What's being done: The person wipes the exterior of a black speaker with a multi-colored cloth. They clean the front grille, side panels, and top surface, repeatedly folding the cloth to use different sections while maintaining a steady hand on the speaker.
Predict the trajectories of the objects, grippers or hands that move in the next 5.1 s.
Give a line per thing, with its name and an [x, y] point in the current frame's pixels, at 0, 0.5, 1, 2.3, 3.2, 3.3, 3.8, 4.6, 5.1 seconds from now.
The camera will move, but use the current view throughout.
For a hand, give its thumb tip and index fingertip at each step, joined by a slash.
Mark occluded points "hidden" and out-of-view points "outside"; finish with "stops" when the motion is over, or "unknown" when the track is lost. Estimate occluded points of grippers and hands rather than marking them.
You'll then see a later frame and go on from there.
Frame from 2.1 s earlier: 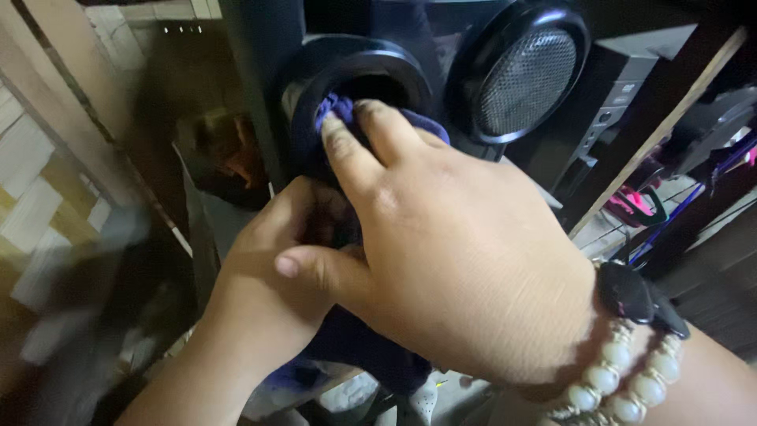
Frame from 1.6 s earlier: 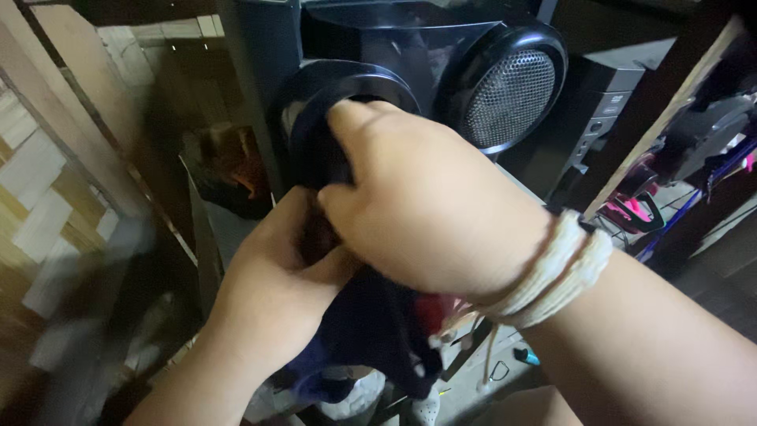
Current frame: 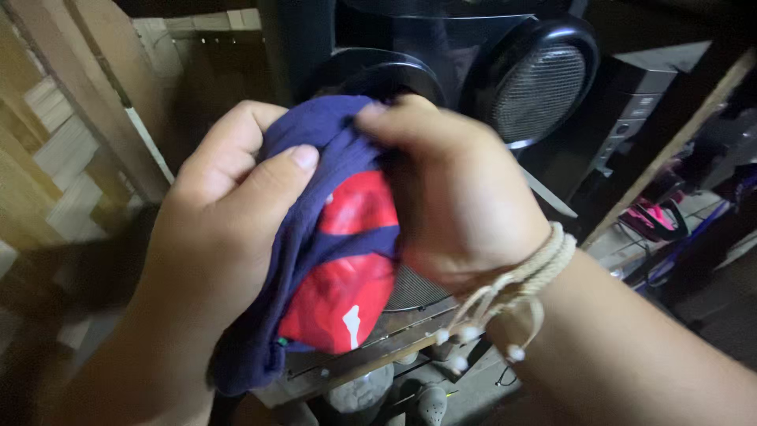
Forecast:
navy blue and red cloth: [325, 237] [389, 301] [441, 278] [455, 176] [357, 174] [397, 167] [370, 183] [394, 153] [381, 162]
left hand: [299, 164]/[316, 154] [385, 238]/[379, 205] [359, 223]/[351, 197] [327, 75]/outside [311, 80]/[282, 3] [313, 86]/[284, 5] [313, 87]/[281, 2] [297, 98]/outside [302, 97]/[280, 0]
right hand: [373, 113]/[351, 113] [376, 214]/[357, 121] [487, 214]/[454, 163] [434, 16]/outside [317, 94]/outside [369, 60]/outside [307, 116]/outside [361, 18]/outside [312, 34]/outside

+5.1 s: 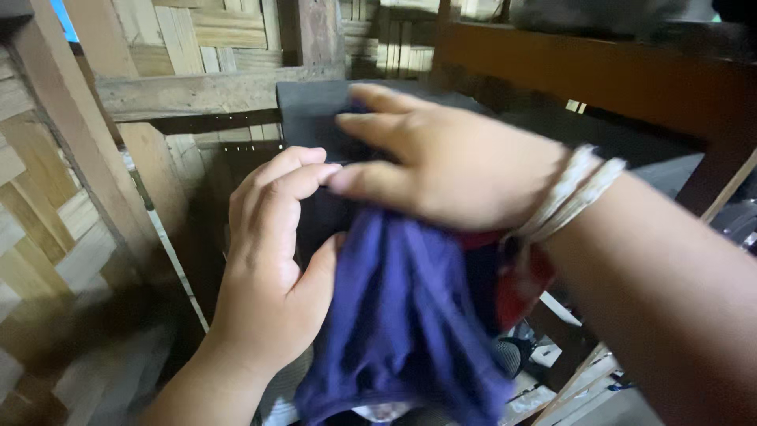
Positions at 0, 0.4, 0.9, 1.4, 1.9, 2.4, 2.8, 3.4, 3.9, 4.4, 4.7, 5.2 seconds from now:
navy blue and red cloth: [408, 284] [488, 254] [421, 286] [417, 298] [394, 294] [414, 289] [421, 275] [446, 283] [418, 290] [458, 266] [512, 257] [569, 279]
left hand: [340, 237]/[328, 175] [336, 245]/[325, 179] [341, 246]/[330, 177] [337, 246]/[329, 176] [326, 245]/[322, 176] [333, 247]/[327, 175] [338, 251]/[336, 178] [343, 248]/[333, 179] [335, 244]/[327, 175] [331, 245]/[319, 176] [332, 245]/[321, 177] [341, 241]/[331, 174]
right hand: [349, 186]/[358, 116] [471, 149]/[472, 119] [372, 210]/[364, 128] [373, 230]/[365, 140] [376, 214]/[372, 137] [401, 204]/[380, 133] [401, 173]/[389, 128] [425, 187]/[402, 134] [397, 203]/[379, 150] [506, 156]/[493, 124] [552, 132]/[528, 113] [583, 190]/[567, 171]

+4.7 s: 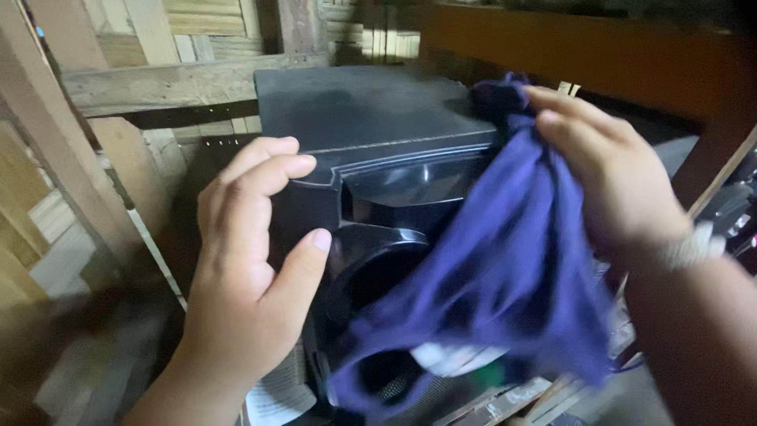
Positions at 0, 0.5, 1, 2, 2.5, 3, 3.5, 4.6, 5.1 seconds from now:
navy blue and red cloth: [509, 248] [568, 270] [474, 276] [429, 278] [483, 276] [547, 253] [495, 235] [458, 212] [423, 225]
left hand: [317, 242]/[301, 169] [326, 237]/[312, 166] [323, 241]/[309, 167] [336, 249]/[316, 166] [333, 252]/[312, 178] [322, 247]/[304, 173] [287, 211]/[316, 172] [249, 121]/[309, 166] [289, 132]/[318, 156]
right hand: [550, 116]/[525, 96] [583, 177]/[566, 157] [488, 182]/[483, 144] [369, 168]/[345, 149] [403, 168]/[399, 137] [511, 111]/[513, 119] [408, 118]/[387, 106] [350, 115]/[328, 97] [337, 134]/[312, 111]

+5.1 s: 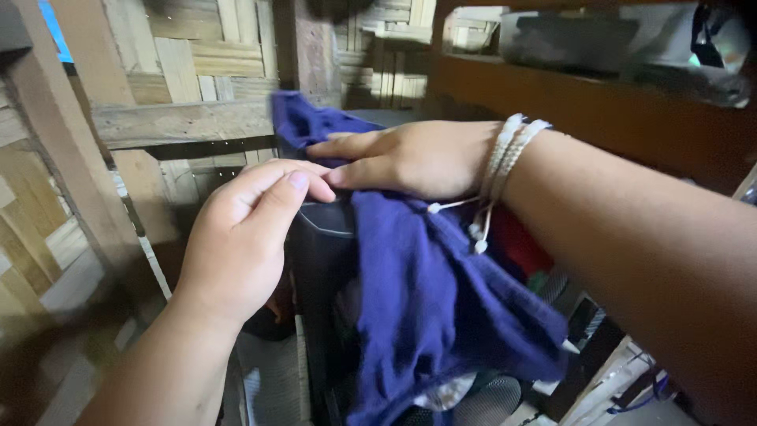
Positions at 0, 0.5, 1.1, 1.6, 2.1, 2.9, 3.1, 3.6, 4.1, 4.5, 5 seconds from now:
navy blue and red cloth: [420, 260] [394, 284] [381, 302] [432, 293] [473, 279] [394, 319] [448, 281] [450, 285] [430, 286] [409, 291] [399, 287]
left hand: [302, 175]/[326, 195] [292, 181]/[319, 195] [295, 180]/[323, 197] [292, 184]/[321, 195] [280, 181]/[312, 194] [278, 182]/[312, 193] [288, 190]/[319, 201] [285, 193]/[316, 202] [290, 194]/[320, 200] stops
right hand: [344, 176]/[321, 153] [338, 204]/[338, 155] [318, 205]/[326, 161] [383, 194]/[398, 145] [425, 170]/[451, 141] [336, 255]/[343, 159] [391, 176]/[409, 134] [398, 182]/[416, 141] [392, 174]/[419, 140] [360, 204]/[377, 145] [345, 198]/[365, 142]

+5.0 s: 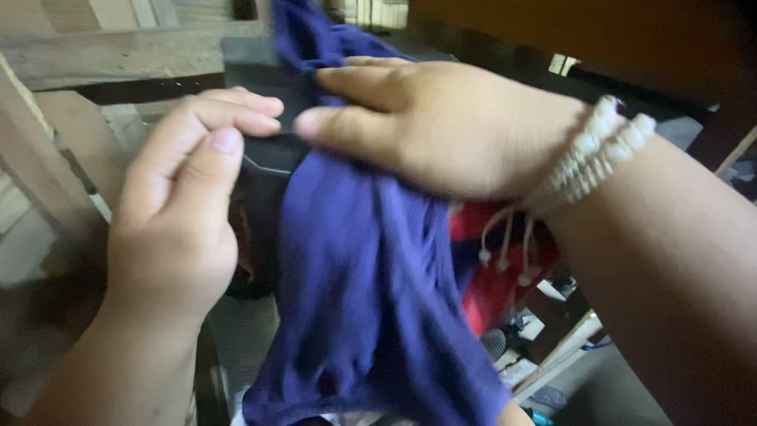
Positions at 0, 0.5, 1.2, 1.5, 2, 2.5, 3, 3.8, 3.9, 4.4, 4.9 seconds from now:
navy blue and red cloth: [378, 243] [350, 239] [322, 310] [328, 264] [334, 280] [335, 317] [337, 288] [315, 254] [328, 256] [401, 266] [460, 255]
left hand: [227, 131]/[269, 133] [215, 125]/[257, 124] [217, 140]/[258, 141] [214, 131]/[252, 129] [219, 128]/[260, 131] [221, 134]/[265, 134] [223, 132]/[266, 129] [225, 148]/[249, 137] [231, 150]/[256, 139] [219, 135]/[251, 135] [223, 142]/[255, 133]
right hand: [299, 132]/[328, 61] [275, 103]/[305, 64] [252, 235]/[300, 86] [224, 144]/[281, 58] [241, 180]/[299, 63] [270, 263]/[302, 80] [276, 213]/[301, 68] [305, 217]/[258, 130] [313, 212]/[274, 129] [393, 211]/[410, 96] [453, 205]/[477, 110]

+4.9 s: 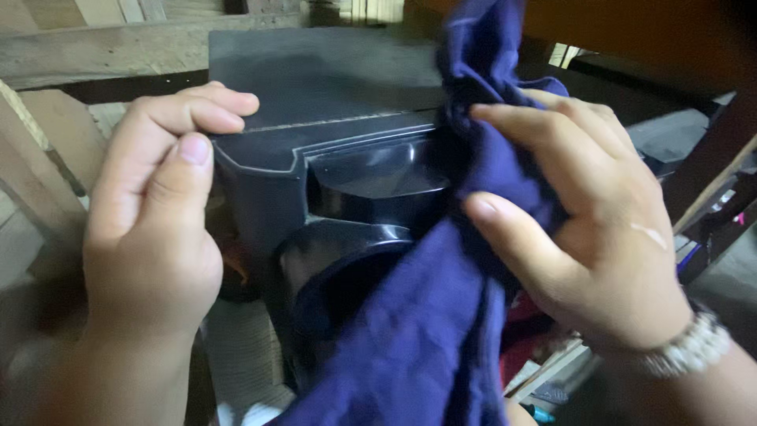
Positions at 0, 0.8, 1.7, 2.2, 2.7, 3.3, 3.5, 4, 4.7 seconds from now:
navy blue and red cloth: [455, 266] [466, 261] [342, 278] [346, 246] [338, 258] [324, 241] [331, 225] [338, 241] [337, 242]
left hand: [197, 142]/[233, 132] [200, 136]/[238, 123] [180, 141]/[213, 134] [215, 131]/[225, 127] [262, 156]/[247, 121] [223, 125]/[205, 73] [231, 121]/[219, 79] [244, 124]/[247, 85] [231, 122]/[238, 81]
right hand: [449, 212]/[475, 108] [498, 159]/[494, 114] [267, 182]/[249, 82] [317, 112]/[286, 73] [303, 134]/[305, 74] [296, 128]/[268, 96] [300, 106]/[262, 93] [318, 126]/[282, 112] [313, 128]/[276, 101]

